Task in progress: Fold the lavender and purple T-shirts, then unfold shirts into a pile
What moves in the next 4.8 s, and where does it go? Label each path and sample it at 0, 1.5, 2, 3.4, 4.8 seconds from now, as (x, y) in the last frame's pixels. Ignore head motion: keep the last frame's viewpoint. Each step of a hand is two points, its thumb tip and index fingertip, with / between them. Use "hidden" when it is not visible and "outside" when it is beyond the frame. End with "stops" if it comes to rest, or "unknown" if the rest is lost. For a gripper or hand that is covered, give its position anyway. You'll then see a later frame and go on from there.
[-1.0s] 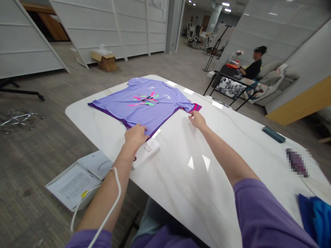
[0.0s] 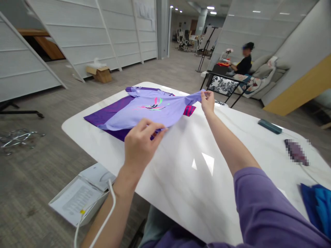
lavender T-shirt with colorful print: (150, 110) (228, 184) (225, 173) (267, 208) (251, 191)
left hand: (165, 131)/(164, 130) (209, 129)/(204, 123) (222, 127)/(217, 119) (179, 198)/(178, 190) (197, 213)/(199, 189)
right hand: (201, 90)/(203, 93) (267, 156)/(271, 151) (259, 143)/(265, 139) outside (201, 153)/(201, 146)

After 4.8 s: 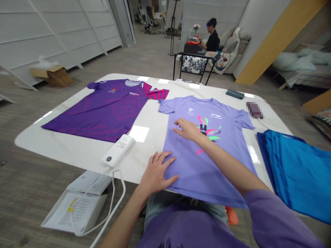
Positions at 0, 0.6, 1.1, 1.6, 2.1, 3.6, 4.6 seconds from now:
lavender T-shirt with colorful print: (207, 143) (197, 139) (198, 138) (207, 141) (214, 145) (211, 140) (213, 138)
left hand: (177, 177)/(177, 159) (170, 169)/(170, 159) (162, 174)/(160, 177) (191, 196)/(198, 192) (193, 169)/(195, 157) (191, 180)/(193, 156) (195, 174)/(193, 154)
right hand: (175, 129)/(175, 124) (149, 113)/(153, 111) (153, 101)/(155, 102) (209, 89)/(207, 92) unknown

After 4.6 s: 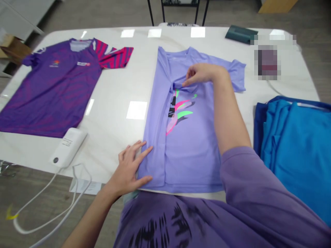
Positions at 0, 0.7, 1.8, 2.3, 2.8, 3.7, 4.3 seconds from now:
lavender T-shirt with colorful print: (185, 121) (182, 122) (180, 134) (176, 141) (171, 148) (173, 141) (176, 141)
left hand: (150, 173)/(151, 148) (163, 53)/(161, 51) (143, 171)/(140, 164) (140, 189)/(142, 185) (133, 197)/(136, 194) (137, 186)/(142, 181) (149, 166)/(155, 154)
right hand: (183, 84)/(188, 79) (188, 93)/(185, 94) (171, 122)/(181, 124) (155, 184)/(158, 171) (150, 187)/(150, 170) (165, 189)/(162, 182) (165, 197)/(165, 187)

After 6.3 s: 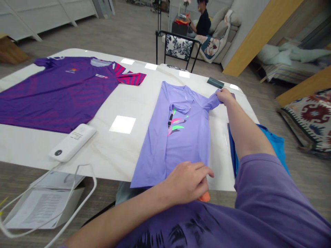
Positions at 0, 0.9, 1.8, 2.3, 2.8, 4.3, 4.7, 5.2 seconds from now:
lavender T-shirt with colorful print: (180, 130) (165, 134) (168, 133) (168, 132) (168, 134) (166, 135) (160, 181) (169, 122)
left hand: (204, 181)/(211, 179) (151, 173)/(152, 170) (156, 176)/(161, 157) (153, 176)/(162, 156) (157, 178)/(163, 155) (132, 186)/(145, 182) outside (160, 92)/(158, 96)
right hand: (216, 91)/(215, 94) (168, 99)/(172, 97) (185, 89)/(188, 89) (190, 88)/(190, 88) (171, 89)/(171, 88) (180, 189)/(168, 183) (196, 245)/(181, 235) (184, 96)/(185, 97)

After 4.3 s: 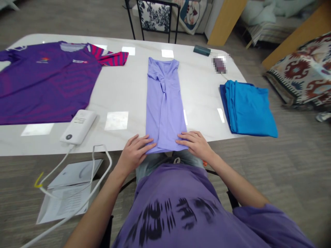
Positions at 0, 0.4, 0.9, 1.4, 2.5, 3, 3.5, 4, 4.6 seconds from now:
lavender T-shirt with colorful print: (165, 103) (169, 129) (165, 102) (166, 112) (219, 53) (237, 115) (238, 116) (256, 110) (256, 110)
left hand: (146, 150)/(157, 145) (157, 170)/(163, 169) (150, 62)/(148, 68) (160, 83)/(158, 79) outside (260, 80)/(255, 67) (255, 128)/(253, 110) (146, 106)/(138, 98) (99, 102)/(92, 105)
right hand: (186, 145)/(175, 142) (206, 160)/(195, 158) (174, 63)/(175, 66) (167, 82)/(169, 76) outside (287, 78)/(289, 78) (252, 95)/(251, 91) unknown

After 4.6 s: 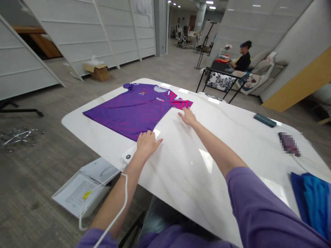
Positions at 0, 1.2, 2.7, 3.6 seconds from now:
purple T-shirt with pink striped sleeve: (134, 110) (201, 155) (205, 161) (210, 170)
left hand: (162, 139)/(155, 137) outside/(296, 236) (171, 193)/(178, 183) (172, 198)/(174, 168)
right hand: (179, 114)/(182, 110) (267, 151)/(268, 149) (244, 225)/(238, 214) (176, 117)/(176, 117)

